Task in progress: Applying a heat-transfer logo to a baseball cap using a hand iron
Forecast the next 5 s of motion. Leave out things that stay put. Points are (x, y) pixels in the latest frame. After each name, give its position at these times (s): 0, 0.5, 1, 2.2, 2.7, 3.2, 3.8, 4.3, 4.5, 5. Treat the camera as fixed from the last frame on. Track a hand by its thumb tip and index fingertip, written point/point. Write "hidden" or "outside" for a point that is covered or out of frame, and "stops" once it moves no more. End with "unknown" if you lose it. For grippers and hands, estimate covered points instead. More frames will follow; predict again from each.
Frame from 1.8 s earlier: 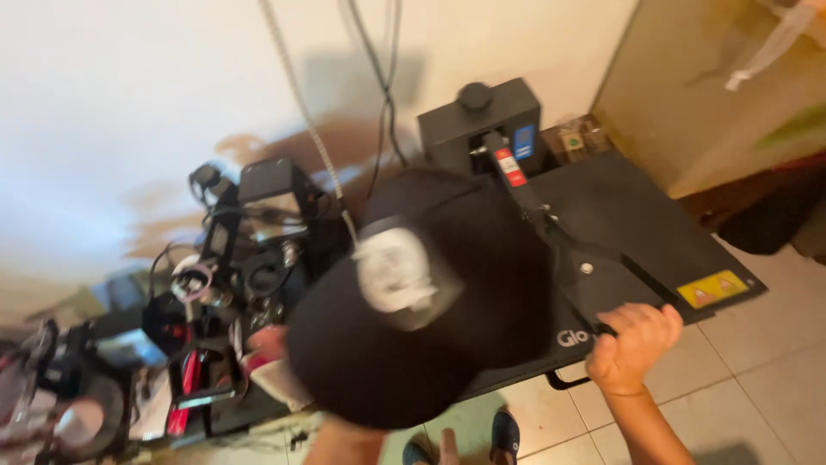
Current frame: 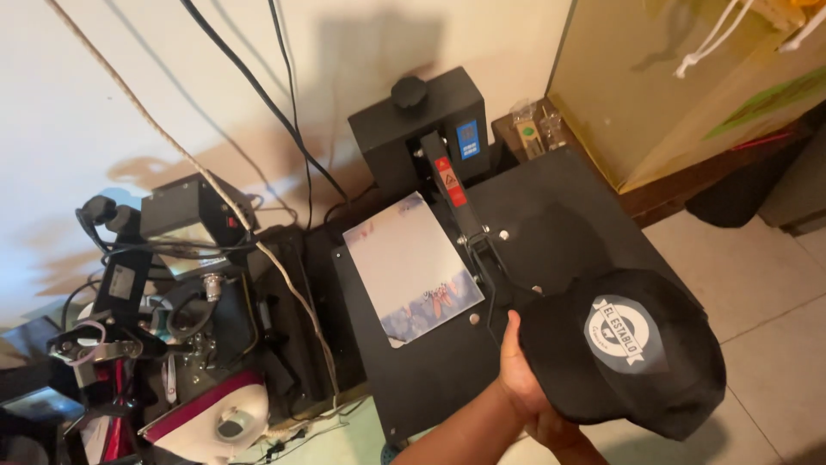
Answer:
black baseball cap with white logo: (622, 351) (608, 352) (564, 339) (364, 411) outside outside (377, 457) (411, 415) (414, 409) (392, 432)
left hand: (513, 313)/(582, 313) (515, 320)/(564, 319) (456, 327)/(509, 313) (272, 453)/(312, 403) outside/(347, 461) outside outside (366, 464)/(366, 462) (362, 437)/(363, 434) outside/(354, 439)

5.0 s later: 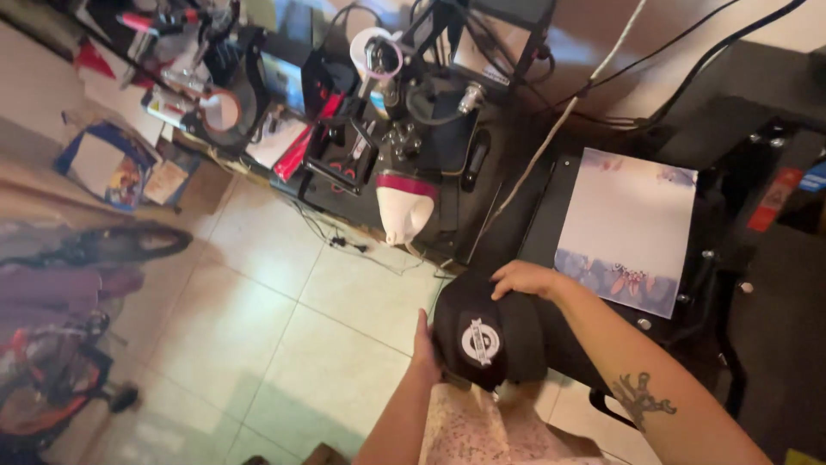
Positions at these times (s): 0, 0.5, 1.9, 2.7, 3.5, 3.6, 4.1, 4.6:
black baseball cap with white logo: (488, 331) (523, 325) (536, 324) (541, 327) (527, 331) stops
white and magenta hand iron: (404, 208) (404, 208) (404, 208) (404, 208) (404, 208) (404, 208) (402, 218) (399, 228)
left hand: (426, 300)/(455, 307) (468, 306)/(479, 309) (530, 376)/(490, 284) (529, 372)/(503, 295) (553, 316)/(574, 303) (549, 316)/(569, 305) stops
right hand: (494, 295)/(489, 283) (525, 287)/(521, 278) (528, 288)/(531, 275) (562, 334)/(591, 312) (553, 330)/(583, 314) (553, 331)/(584, 315) (439, 302)/(461, 283) (390, 236)/(399, 219)

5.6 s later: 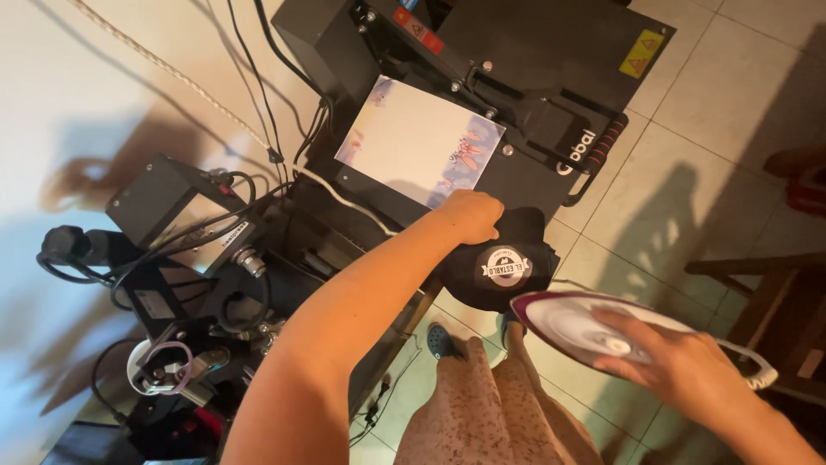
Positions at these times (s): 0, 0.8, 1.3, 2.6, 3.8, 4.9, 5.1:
black baseball cap with white logo: (503, 262) (496, 251) (496, 248) (511, 236) (518, 236) stops
white and magenta hand iron: (619, 336) (533, 273) (520, 272) (525, 275) (525, 280) (515, 276) (515, 277)
left hand: (497, 235)/(484, 229) (499, 234)/(490, 228) (499, 235)/(491, 228) (499, 240)/(485, 239) (514, 233)/(490, 237) (518, 232)/(488, 237) (520, 231)/(487, 237)
right hand: (603, 372)/(603, 314) (509, 296)/(500, 264) (499, 298)/(491, 268) (490, 313)/(486, 273) (487, 306)/(488, 270) (459, 303)/(467, 281) (461, 305)/(466, 282)

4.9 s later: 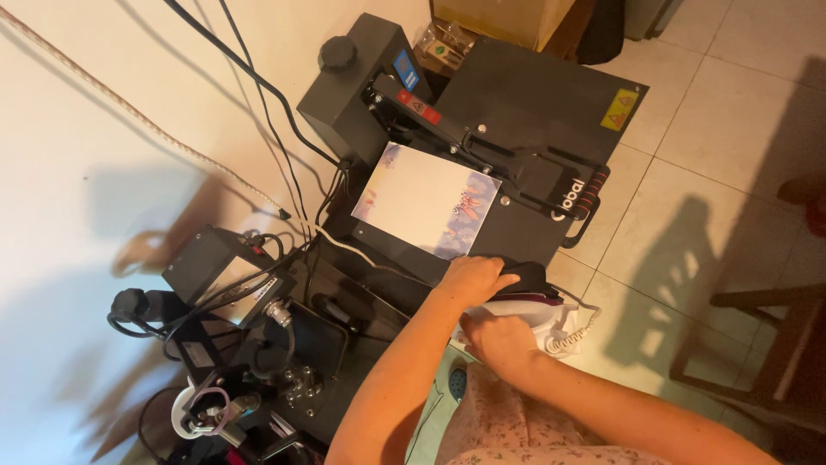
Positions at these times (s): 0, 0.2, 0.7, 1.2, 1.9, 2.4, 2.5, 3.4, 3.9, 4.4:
white and magenta hand iron: (516, 319) (517, 320) (516, 319) (515, 320) (516, 327) (534, 318) (537, 317) (541, 318) (538, 320) (525, 323)
right hand: (468, 346)/(474, 324) (470, 348)/(473, 325) (472, 338)/(471, 331) (473, 349)/(474, 327) (492, 354)/(485, 324) (523, 347)/(510, 314) (527, 346)/(514, 312) (527, 344)/(517, 311) (515, 344)/(509, 312) (485, 349)/(482, 321)

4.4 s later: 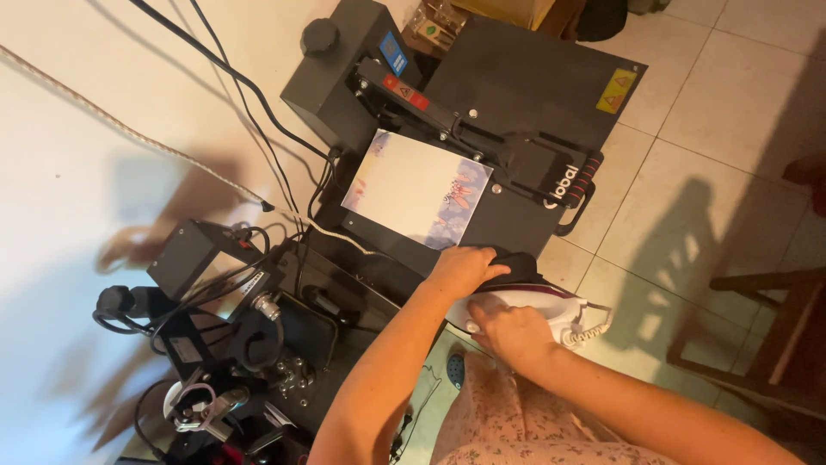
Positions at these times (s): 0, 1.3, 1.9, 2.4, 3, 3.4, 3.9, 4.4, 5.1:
right hand: (478, 337)/(475, 310) (465, 328)/(469, 330) (461, 326)/(467, 325) (461, 331)/(467, 324) (459, 333)/(466, 324) (458, 336)/(467, 321) (471, 341)/(469, 311) (493, 344)/(483, 311) (511, 342)/(499, 307)

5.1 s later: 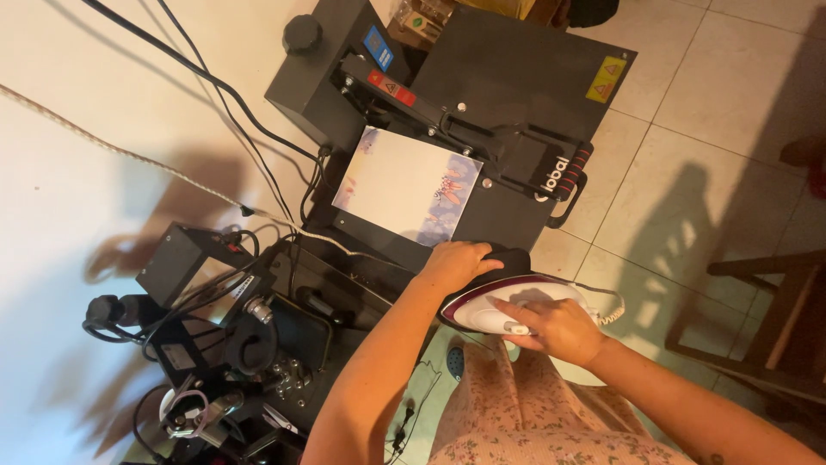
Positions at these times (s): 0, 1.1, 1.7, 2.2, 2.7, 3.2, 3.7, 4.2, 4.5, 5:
white and magenta hand iron: (516, 305) (520, 308) (519, 309) (519, 309) (519, 309) (519, 308) (519, 310) (515, 308) (512, 310) (501, 313)
right hand: (501, 334)/(488, 300) (505, 334)/(494, 302) (505, 335)/(493, 302) (505, 334)/(494, 302) (505, 334)/(493, 302) (504, 335)/(493, 303) (499, 335)/(489, 303) (481, 330)/(481, 304) (464, 325)/(464, 307) (458, 327)/(450, 322)

